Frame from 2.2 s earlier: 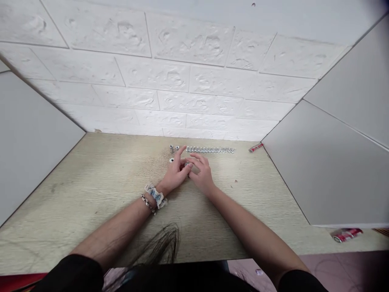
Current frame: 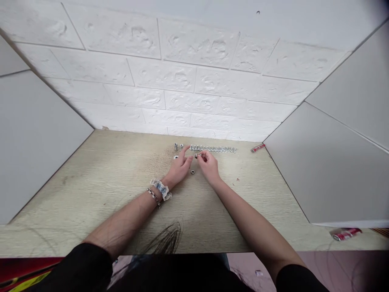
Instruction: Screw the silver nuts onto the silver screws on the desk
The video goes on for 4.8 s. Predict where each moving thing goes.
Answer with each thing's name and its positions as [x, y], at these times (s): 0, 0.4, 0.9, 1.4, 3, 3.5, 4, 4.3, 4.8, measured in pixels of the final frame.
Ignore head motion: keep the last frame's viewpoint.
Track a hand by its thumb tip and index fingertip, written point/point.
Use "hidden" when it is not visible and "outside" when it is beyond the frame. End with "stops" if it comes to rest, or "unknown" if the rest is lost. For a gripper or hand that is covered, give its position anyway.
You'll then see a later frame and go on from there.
silver flat washer: [176, 157] [176, 157] [176, 157] [176, 157] [176, 157] [176, 157] [176, 158] [192, 155] [190, 157]
left hand: [192, 157]/[190, 147] [191, 161]/[196, 160] [195, 168]/[202, 166] [195, 167]/[202, 167] [196, 169]/[200, 158] unknown
right hand: [197, 156]/[196, 156] [188, 151]/[187, 151] [192, 143]/[189, 141] [191, 146]/[189, 147] [175, 162]/[177, 158] [176, 159]/[175, 157] [180, 155]/[178, 156] [196, 156]/[193, 157] [194, 162]/[189, 160]

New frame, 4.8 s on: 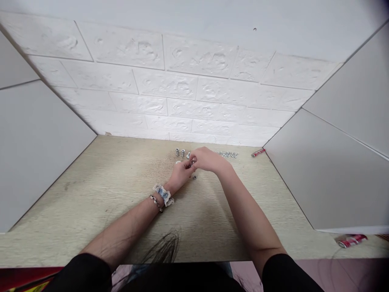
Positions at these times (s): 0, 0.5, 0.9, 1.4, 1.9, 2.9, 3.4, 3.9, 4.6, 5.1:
silver screw: [191, 164] [191, 162] [193, 164] [194, 165] [195, 167] [196, 169] hidden hidden [195, 166] [197, 171]
silver hex nut: [194, 178] [194, 178] [195, 175] [197, 171] [198, 168] [199, 169] hidden hidden hidden [200, 171]
silver flat washer: [192, 162] [192, 162] hidden hidden hidden [197, 169] hidden hidden hidden [198, 171]
left hand: [197, 166]/[192, 173] [196, 162]/[196, 169] [196, 163]/[199, 164] [202, 169]/[207, 171] [200, 168]/[200, 170] [197, 171]/[202, 170] [198, 172]/[201, 174] [199, 176]/[202, 180] [200, 169]/[199, 173] [199, 173]/[199, 178]
right hand: [197, 167]/[191, 165] [199, 175]/[198, 172] [195, 177]/[194, 179] [198, 175]/[193, 171] [197, 176]/[196, 174] [199, 170]/[194, 166] [198, 170]/[198, 170] [195, 168]/[191, 159] [201, 169]/[192, 162] [201, 166]/[201, 177]

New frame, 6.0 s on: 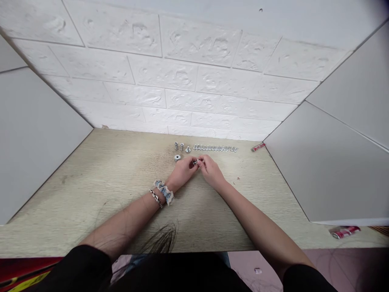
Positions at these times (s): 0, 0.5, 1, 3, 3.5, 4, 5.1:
left hand: [198, 165]/[199, 163] [200, 167]/[200, 165] [194, 164]/[198, 159] [199, 158]/[201, 162] [200, 159]/[201, 162] [196, 158]/[200, 160] [193, 154]/[197, 157]
right hand: [199, 162]/[197, 162] [202, 158]/[202, 168] [199, 163]/[194, 158] unknown

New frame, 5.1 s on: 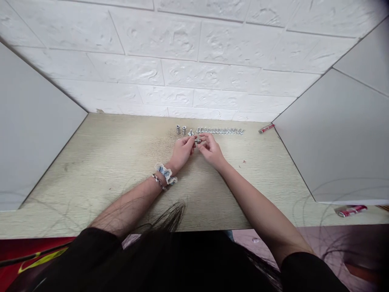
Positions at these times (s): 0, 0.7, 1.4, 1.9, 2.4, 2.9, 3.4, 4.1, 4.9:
left hand: [196, 138]/[200, 140] [196, 138]/[200, 139] [200, 137]/[195, 134] [197, 137]/[195, 147] [194, 137]/[193, 146] [196, 138]/[194, 149] stops
right hand: [198, 144]/[198, 139] [204, 139]/[202, 141] [200, 140]/[198, 140] [202, 139]/[199, 144] [201, 141]/[199, 151] [200, 141]/[199, 148] [197, 145]/[195, 142] [197, 143]/[196, 144] [202, 140]/[200, 145]

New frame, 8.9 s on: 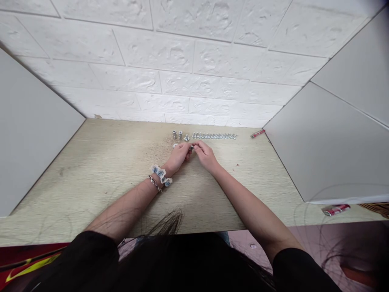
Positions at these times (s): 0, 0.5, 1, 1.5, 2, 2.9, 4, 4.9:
left hand: [192, 144]/[190, 152] [192, 144]/[190, 152] [192, 144]/[190, 152] [192, 144]/[190, 153] [192, 146]/[190, 154] [191, 143]/[189, 152] [192, 145]/[190, 153] [186, 141]/[183, 150]
right hand: [194, 146]/[191, 148] [193, 148]/[191, 148] [193, 147]/[191, 150] [194, 146]/[191, 150] [193, 149]/[190, 151] [192, 150]/[190, 147] [192, 148]/[188, 148] [190, 138]/[183, 136]

